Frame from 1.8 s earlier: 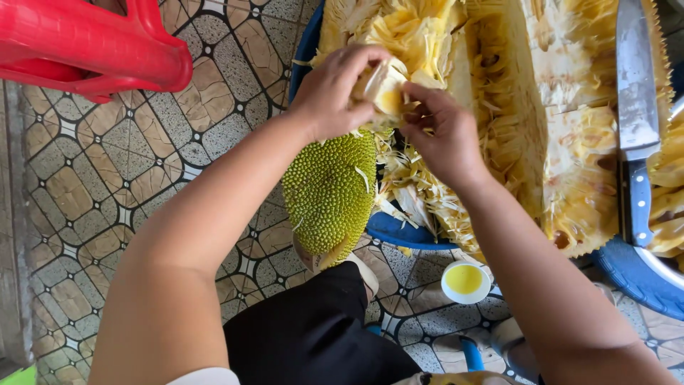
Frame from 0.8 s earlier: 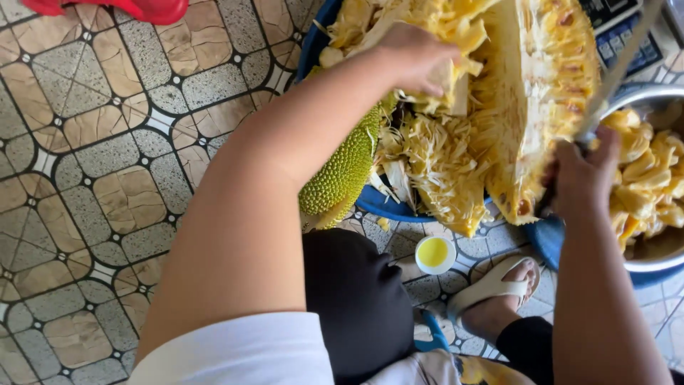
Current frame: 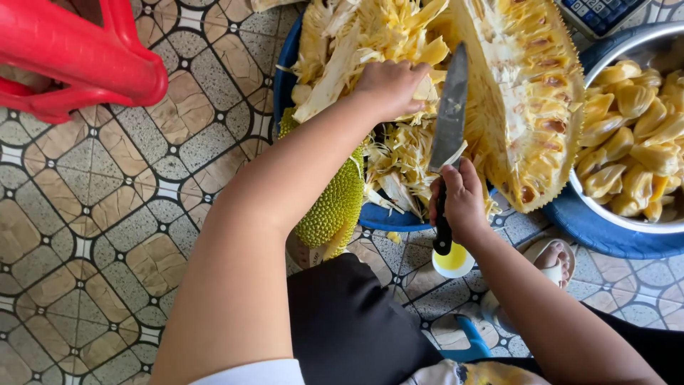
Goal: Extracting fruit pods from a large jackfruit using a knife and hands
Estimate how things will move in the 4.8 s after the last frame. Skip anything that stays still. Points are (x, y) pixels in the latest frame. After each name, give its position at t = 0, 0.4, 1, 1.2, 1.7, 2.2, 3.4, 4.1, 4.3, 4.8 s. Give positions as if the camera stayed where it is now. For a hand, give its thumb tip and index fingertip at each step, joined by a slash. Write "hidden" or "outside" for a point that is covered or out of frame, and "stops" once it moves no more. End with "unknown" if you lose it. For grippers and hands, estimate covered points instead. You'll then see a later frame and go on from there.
black-handled kitchen knife: (448, 148) (453, 147) (546, 99) (543, 109) stops
fibrous jackfruit section with pods: (387, 45) (400, 43) (396, 45) (399, 36) (387, 36) (379, 38) (369, 64) (375, 74) (381, 71) (361, 67)
left hand: (423, 108)/(421, 72) (419, 104)/(423, 74) (402, 109)/(410, 83) (390, 104)/(386, 62) (379, 107)/(367, 66) (386, 102)/(364, 75) (376, 105)/(368, 76) (362, 95)/(362, 89) (358, 92)/(357, 88) (377, 116)/(364, 104)
right hand: (444, 168)/(446, 177) (449, 172)/(454, 180) (542, 145)/(558, 125) (459, 113)/(473, 91) (401, 106)/(401, 97) (383, 97)/(357, 71) (399, 79)/(377, 71) (414, 82)/(398, 70) (417, 96)/(409, 86) (389, 85)/(372, 76)

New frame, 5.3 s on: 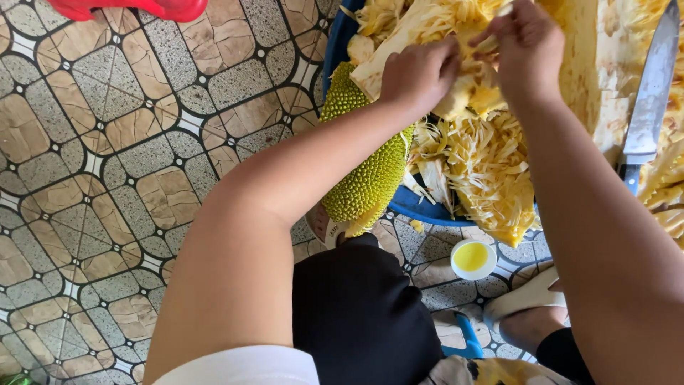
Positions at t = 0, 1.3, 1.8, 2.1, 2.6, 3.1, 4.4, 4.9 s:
fibrous jackfruit section with pods: (454, 27) outside (523, 4) (504, 9) outside (500, 15) (495, 16) (503, 2)
left hand: (454, 54)/(457, 56) (516, 54)/(509, 55) (489, 84)/(503, 66) (480, 121)/(507, 89) (489, 84)/(492, 50) (471, 110)/(504, 78) (482, 114)/(497, 95) (475, 113)/(494, 71)
right hand: (495, 19)/(492, 32) (540, 63)/(540, 36) outside (523, 128)/(534, 109) (510, 53)/(508, 50) (506, 80)/(505, 82) (484, 134)/(502, 108) (464, 96)/(489, 81)

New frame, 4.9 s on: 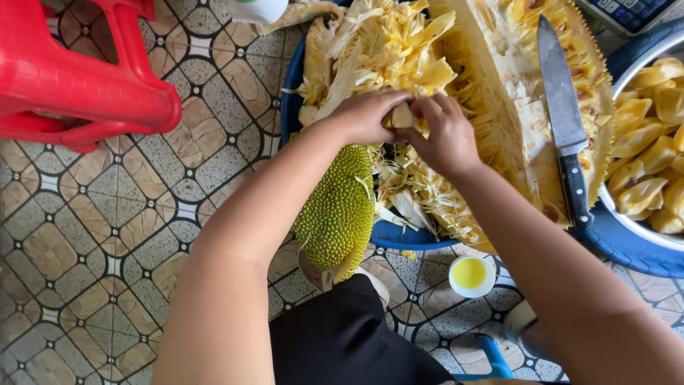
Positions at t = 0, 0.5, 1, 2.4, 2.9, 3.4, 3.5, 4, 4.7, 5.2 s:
fibrous jackfruit section with pods: (395, 53) (386, 53) (389, 54) (388, 61) (389, 66) (389, 65) (396, 61) (399, 68) (403, 94) (397, 78)
left hand: (407, 143)/(413, 104) (403, 135)/(416, 93) (393, 144)/(405, 106) (371, 126)/(376, 126) (364, 147)/(363, 128) (360, 151)/(359, 130) (363, 148)/(359, 127) (356, 147)/(369, 128) (383, 150)/(392, 139) (389, 156)/(384, 128)
right hand: (399, 130)/(414, 112) (408, 125)/(417, 115) (421, 123)/(422, 116) (402, 133)/(398, 126) (399, 136)/(395, 129) (397, 139)/(392, 127) (380, 147)/(370, 121) (370, 150)/(376, 127) (402, 161)/(412, 155) (430, 177)/(424, 150)

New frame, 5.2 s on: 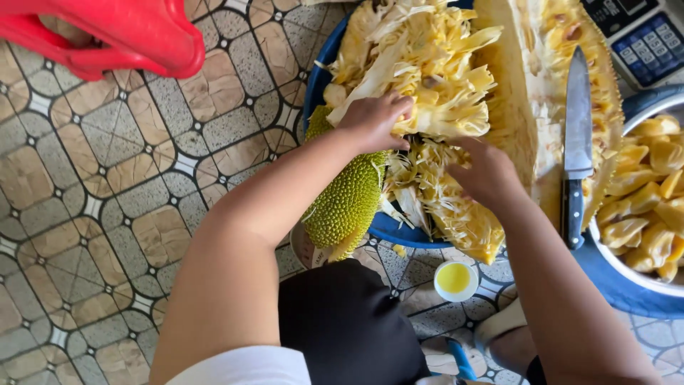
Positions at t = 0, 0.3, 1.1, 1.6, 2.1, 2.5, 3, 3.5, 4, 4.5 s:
fibrous jackfruit section with pods: (433, 73) (439, 66) (443, 71) (446, 71) (442, 71) (442, 65) (439, 64) (458, 59) (448, 81) (435, 89)
large yellow jackfruit pod: hidden hidden (402, 112) (406, 116) (405, 110) (399, 105) (393, 99) (423, 134) (465, 177) (636, 246)
left hand: (405, 148)/(407, 120) (413, 148)/(415, 124) (415, 126)/(392, 115) (423, 121)/(407, 122) (414, 124)/(405, 117) (407, 116)/(401, 104) (411, 94)/(404, 96) (448, 111)/(428, 129) (488, 173)/(459, 148) (586, 307)/(647, 267)
right hand: (445, 172)/(444, 147) (431, 121)/(423, 135) (409, 137)/(414, 126) (418, 123)/(421, 128) (398, 134)/(411, 125) (413, 146)/(423, 119) (421, 142)/(422, 120) (436, 141)/(438, 122) (494, 175)/(497, 138) (588, 252)/(616, 194)

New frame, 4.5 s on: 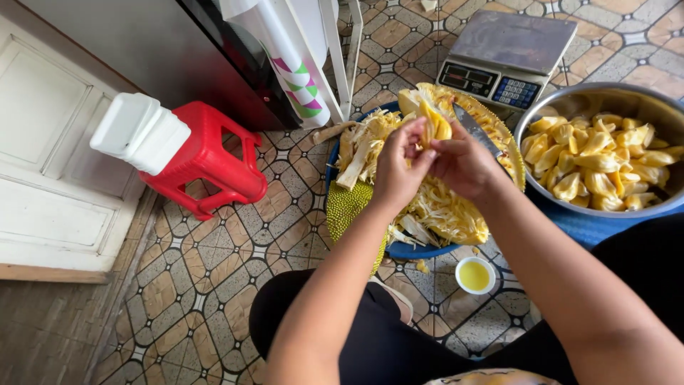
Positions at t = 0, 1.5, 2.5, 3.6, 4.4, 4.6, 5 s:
fibrous jackfruit section with pods: (379, 141) (379, 141) (379, 141) (392, 148) (396, 134) (391, 125) (391, 137)
large yellow jackfruit pod: (433, 123) (475, 170) (501, 174) hidden hidden hidden hidden
yellow jackfruit pod: hidden (406, 173) (406, 173) (400, 173) (387, 150) (401, 131) (492, 126)
left hand: (429, 151)/(421, 119) (463, 159)/(468, 172) (511, 176)/(515, 190) (402, 174)/(401, 184) (385, 153)/(392, 155) (409, 140)/(407, 135) (398, 142)/(402, 141)
right hand: (433, 140)/(430, 117) (472, 171)/(469, 164) (492, 179)/(498, 175) (423, 184)/(415, 177) (408, 160)/(405, 157) (411, 141)/(408, 144) (505, 130)/(507, 130)

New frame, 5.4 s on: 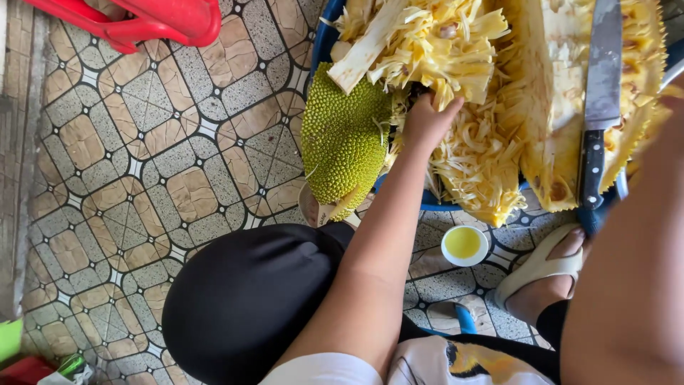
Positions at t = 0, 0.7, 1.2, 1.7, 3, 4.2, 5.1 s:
fibrous jackfruit section with pods: (444, 43) (453, 5) stops
small yellow jackfruit pod: hidden (439, 77) (451, 80) (453, 80) (448, 68) (445, 62) (449, 42)
left hand: (457, 99)/(435, 102) (426, 74)/(432, 70) (447, 78)/(438, 64) (450, 99)/(453, 73) (446, 84)/(442, 69) (439, 77)/(441, 58) (464, 41)/(467, 31)
right hand: (642, 70)/(652, 49) (446, 85)/(446, 72) (468, 71)/(452, 83) (465, 63)/(463, 64) (459, 77)/(455, 48) (450, 67)/(449, 56) (442, 54)/(444, 57)

